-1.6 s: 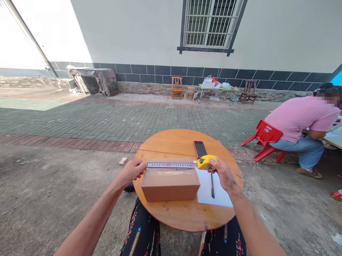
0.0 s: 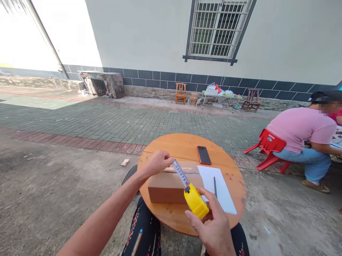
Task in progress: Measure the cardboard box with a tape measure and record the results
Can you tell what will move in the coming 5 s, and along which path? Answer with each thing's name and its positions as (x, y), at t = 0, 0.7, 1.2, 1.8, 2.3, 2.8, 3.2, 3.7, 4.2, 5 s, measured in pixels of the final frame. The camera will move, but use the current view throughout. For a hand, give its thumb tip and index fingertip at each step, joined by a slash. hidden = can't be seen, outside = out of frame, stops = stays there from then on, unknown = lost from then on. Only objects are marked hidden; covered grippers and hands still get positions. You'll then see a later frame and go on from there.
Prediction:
yellow tape measure: (196, 202) (182, 194) (182, 199) (176, 200) (172, 198) (175, 199) (175, 201) (180, 202) (181, 201) (210, 226)
brown cardboard box: (172, 184) (172, 184) (172, 184) (172, 184) (172, 184) (172, 184) (172, 184) (172, 184) (172, 184) (178, 179)
left hand: (174, 160)/(169, 166) (178, 159)/(173, 160) (177, 161)/(174, 159) (178, 161)/(173, 167) (177, 160)/(173, 166) (176, 160)/(172, 167) (176, 160)/(173, 167) (174, 159)/(173, 166) (174, 158)/(174, 165) (172, 185)/(175, 177)
right hand: (186, 210)/(195, 191) (172, 195)/(180, 186) (172, 200)/(180, 190) (163, 210)/(179, 192) (161, 213)/(179, 188) (169, 211)/(178, 186) (170, 209)/(178, 185) (171, 205)/(180, 186) (173, 204)/(183, 187) (208, 233)/(211, 212)

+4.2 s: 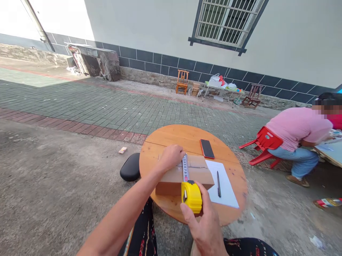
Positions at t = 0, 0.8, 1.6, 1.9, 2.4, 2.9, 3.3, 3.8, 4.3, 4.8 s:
yellow tape measure: (191, 197) (220, 223) (225, 232) (217, 226) (198, 233) (195, 220) (186, 198) (184, 196) (184, 196) (187, 194)
brown cardboard box: (182, 176) (187, 174) (176, 161) (180, 162) stops
left hand: (182, 152)/(182, 159) (183, 182)/(186, 173) (177, 146)/(178, 146) (189, 179)/(188, 181) (194, 210)/(184, 215) (179, 166)/(174, 167) (181, 141)/(177, 141) (181, 145)/(178, 143) (181, 145)/(178, 143) (180, 144)/(180, 147)
right hand: (185, 201)/(194, 184) (221, 231)/(221, 209) (233, 245)/(231, 218) (220, 240)/(224, 214) (203, 246)/(200, 220) unknown

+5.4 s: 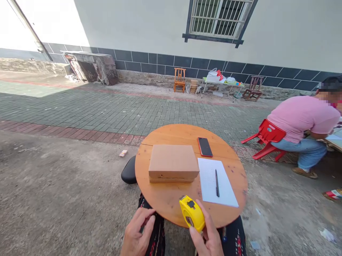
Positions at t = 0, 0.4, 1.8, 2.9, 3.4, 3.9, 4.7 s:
yellow tape measure: (192, 213) (191, 225) (213, 199) (175, 156) stops
brown cardboard box: (174, 163) (174, 163) (167, 178) (165, 173) (164, 164) stops
black pen: (217, 183) (217, 183) (217, 183) (217, 183) (217, 183) (216, 186) (267, 201)
left hand: (153, 215)/(156, 211) (153, 163)/(144, 156) (152, 195)/(145, 187) (153, 186)/(146, 179) (146, 201)/(135, 188) (143, 236)/(139, 220) (195, 241)/(204, 234)
right hand: (193, 224)/(196, 203) (194, 242)/(196, 214) (217, 204)/(219, 190) (190, 187)/(194, 172) (225, 185)/(215, 180) (229, 186)/(221, 184) (261, 197)/(251, 194)

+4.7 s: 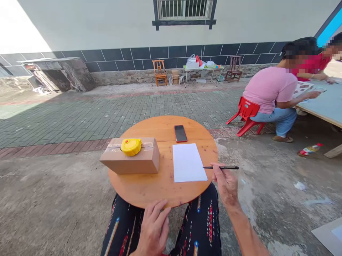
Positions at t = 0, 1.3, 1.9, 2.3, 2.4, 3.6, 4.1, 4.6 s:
black pen: (221, 168) (204, 168) (204, 168) (207, 169) stops
left hand: (162, 218)/(170, 210) (193, 192)/(194, 183) stops
right hand: (215, 166)/(210, 165) (195, 165)/(194, 169) (194, 165)/(193, 169) (197, 165)/(195, 169) stops

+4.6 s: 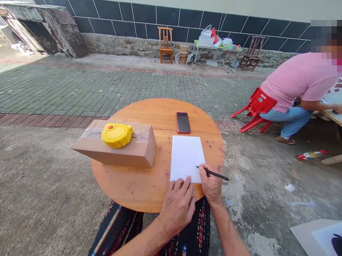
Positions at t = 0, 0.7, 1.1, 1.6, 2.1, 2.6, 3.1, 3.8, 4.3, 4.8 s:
black pen: (212, 173) (210, 172) (211, 172) (217, 172) (213, 173) (214, 173) (221, 176) (214, 173) (214, 173) (220, 174)
right hand: (201, 166)/(198, 169) (200, 166)/(197, 169) (200, 166)/(197, 169) (204, 166)/(201, 167) (202, 166)/(199, 169) (202, 166)/(200, 169) (208, 167)/(205, 169) (204, 166)/(201, 168) (204, 166)/(201, 168) (207, 166)/(204, 168)

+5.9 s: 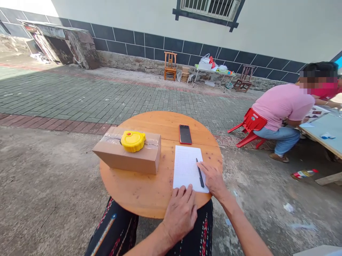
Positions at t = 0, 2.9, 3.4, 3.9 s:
yellow tape measure: (133, 141) (133, 141) (138, 137) (182, 179)
black pen: (200, 173) (194, 179) (194, 179) hidden
right hand: (208, 172)/(197, 164) (137, 198)/(140, 181) (126, 146)/(137, 133) (191, 179)/(181, 168)

